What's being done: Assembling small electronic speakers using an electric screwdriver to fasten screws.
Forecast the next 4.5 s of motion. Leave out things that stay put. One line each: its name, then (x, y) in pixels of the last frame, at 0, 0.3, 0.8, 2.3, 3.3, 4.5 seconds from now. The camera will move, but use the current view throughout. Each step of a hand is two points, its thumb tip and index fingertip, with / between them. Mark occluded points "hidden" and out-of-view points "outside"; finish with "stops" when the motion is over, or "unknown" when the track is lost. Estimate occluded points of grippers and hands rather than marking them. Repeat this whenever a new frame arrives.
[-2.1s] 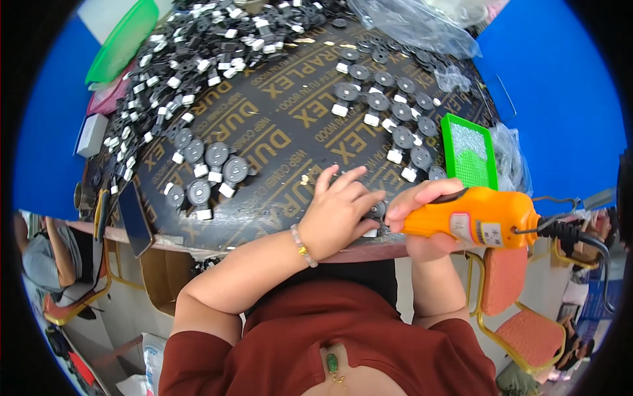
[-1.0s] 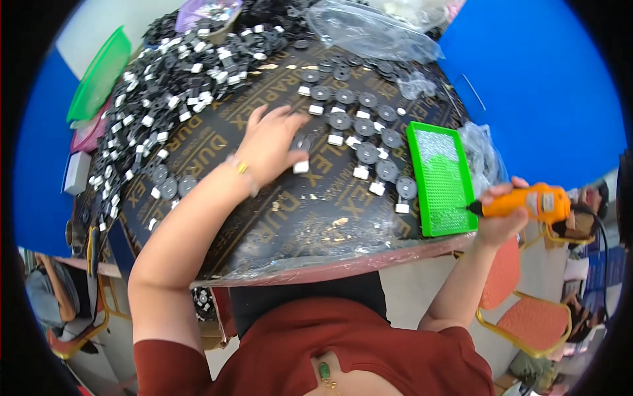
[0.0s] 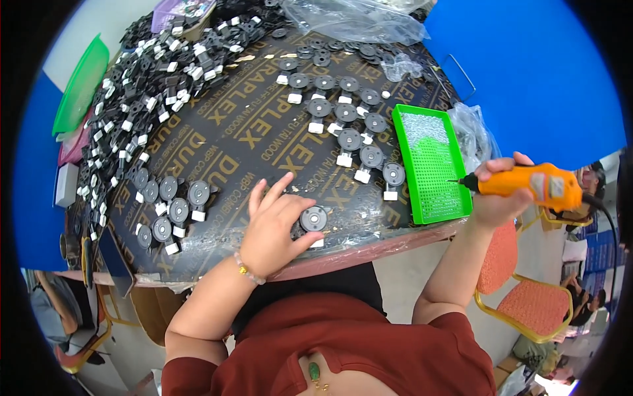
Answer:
orange electric screwdriver: (524, 185) (446, 205) (404, 194) (512, 168) (392, 188) (508, 164)
right hand: (530, 200)/(514, 152) (457, 263)/(411, 170) (400, 239)/(353, 174) (512, 163)/(505, 150) (384, 230)/(335, 171) (505, 159)/(500, 147)

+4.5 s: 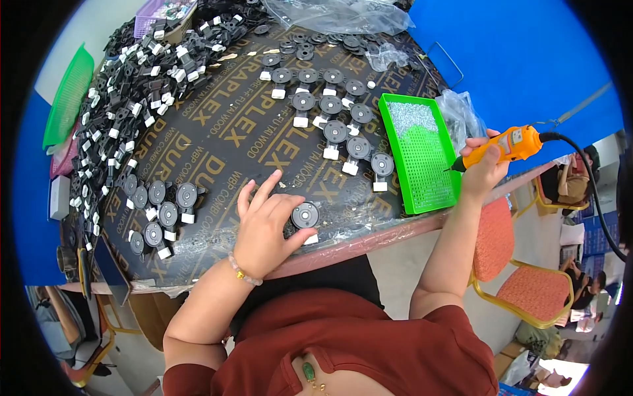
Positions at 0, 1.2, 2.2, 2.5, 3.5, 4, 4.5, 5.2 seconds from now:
orange electric screwdriver: (500, 148) (393, 204) (487, 202) (478, 207) (494, 163) (502, 199) (396, 183) (497, 152)
round black speaker with white connector: hidden (308, 216) hidden hidden (169, 177) stops
round black speaker with white connector: (270, 60) (270, 60) (270, 60) (270, 62) (297, 214) (308, 219) stops
right hand: (496, 144)/(491, 132) (390, 252)/(339, 180) (505, 234)/(473, 162) (488, 242)/(464, 173) (491, 170)/(482, 143) (515, 243)/(489, 159) (393, 231)/(341, 165) (491, 161)/(480, 130)

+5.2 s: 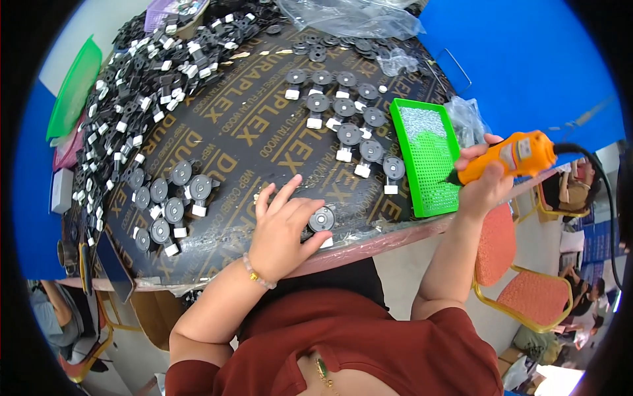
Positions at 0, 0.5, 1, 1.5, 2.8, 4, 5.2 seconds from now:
orange electric screwdriver: (505, 159) (507, 165) (509, 166) (457, 213) (410, 192) (500, 176) (449, 229)
right hand: (500, 167)/(490, 138) (505, 163)/(497, 147) (509, 166)/(500, 149) (473, 272)/(423, 183) (428, 246)/(367, 166) (497, 187)/(484, 154) (452, 277)/(404, 188)

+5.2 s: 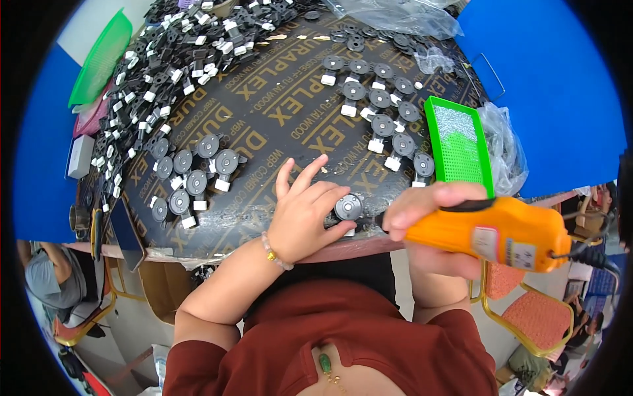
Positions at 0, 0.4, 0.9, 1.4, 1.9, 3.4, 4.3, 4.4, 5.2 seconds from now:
orange electric screwdriver: (480, 231) (447, 210) (462, 221) (464, 229) (461, 228) (446, 204) (539, 196) (537, 193) (533, 191)
round black speaker with white connector: (348, 207) (349, 207) (349, 207) (350, 207) (349, 206) (346, 209) hidden hidden (239, 146)
round black speaker with white connector: (333, 63) (333, 63) (333, 63) (333, 63) (333, 63) (333, 63) (315, 67) (316, 71) (340, 200)
left hand: (348, 223)/(346, 193) (349, 223)/(348, 194) (348, 224)/(353, 210) (346, 221)/(342, 218) (346, 228)/(338, 224) (341, 218)/(338, 191) (319, 81)/(322, 59) (320, 85)/(323, 60) (340, 219)/(340, 184)
right hand: (477, 280)/(439, 184) (441, 255)/(392, 184) (467, 281)/(428, 188) (471, 283)/(440, 197) (469, 281)/(422, 191) (461, 251)/(409, 175) (541, 220)/(529, 172) (540, 211)/(528, 169) (536, 204)/(525, 167)

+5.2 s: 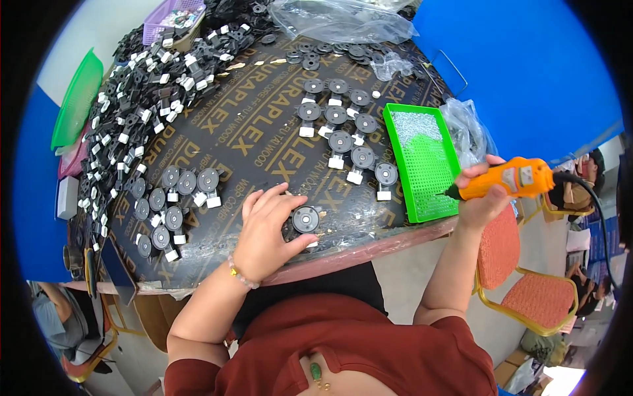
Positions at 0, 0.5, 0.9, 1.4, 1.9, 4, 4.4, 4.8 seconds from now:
orange electric screwdriver: (502, 181) (412, 194) (392, 192) (464, 180) (498, 173) (495, 175) (497, 182) (504, 220)
right hand: (506, 194)/(492, 158) (429, 253)/(373, 165) (390, 236)/(346, 171) (467, 209)/(431, 143) (496, 180)/(486, 154) (492, 186)/(480, 154) (494, 192)/(484, 161) (505, 252)/(491, 173)

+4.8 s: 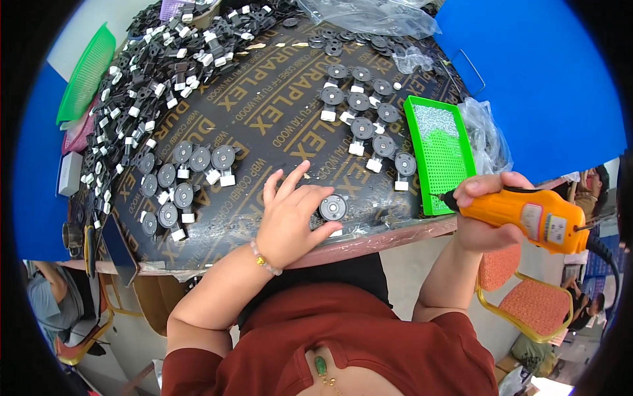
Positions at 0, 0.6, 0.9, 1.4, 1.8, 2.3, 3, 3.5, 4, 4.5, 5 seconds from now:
orange electric screwdriver: (519, 215) (510, 180) (512, 182) (517, 220) (433, 200) (425, 196) (496, 204) (522, 186) (512, 178) (455, 205) (409, 177)
round black speaker with white connector: (332, 207) (331, 206) (332, 206) (333, 207) (336, 206) (336, 208) (267, 187) (221, 172) stops
round black speaker with white connector: (337, 71) (337, 71) (337, 71) (337, 71) (337, 71) (337, 71) (335, 70) (311, 85) (316, 209) (319, 208) (322, 209)
right hand: (521, 245)/(509, 170) (509, 186)/(498, 159) (511, 189)/(500, 161) (525, 263)/(507, 179) (428, 246)/(379, 172) (436, 243)/(386, 170) (499, 237)/(473, 170) (523, 199)/(511, 163) (512, 189)/(502, 157) (457, 261)/(419, 162) (410, 223)/(363, 150)

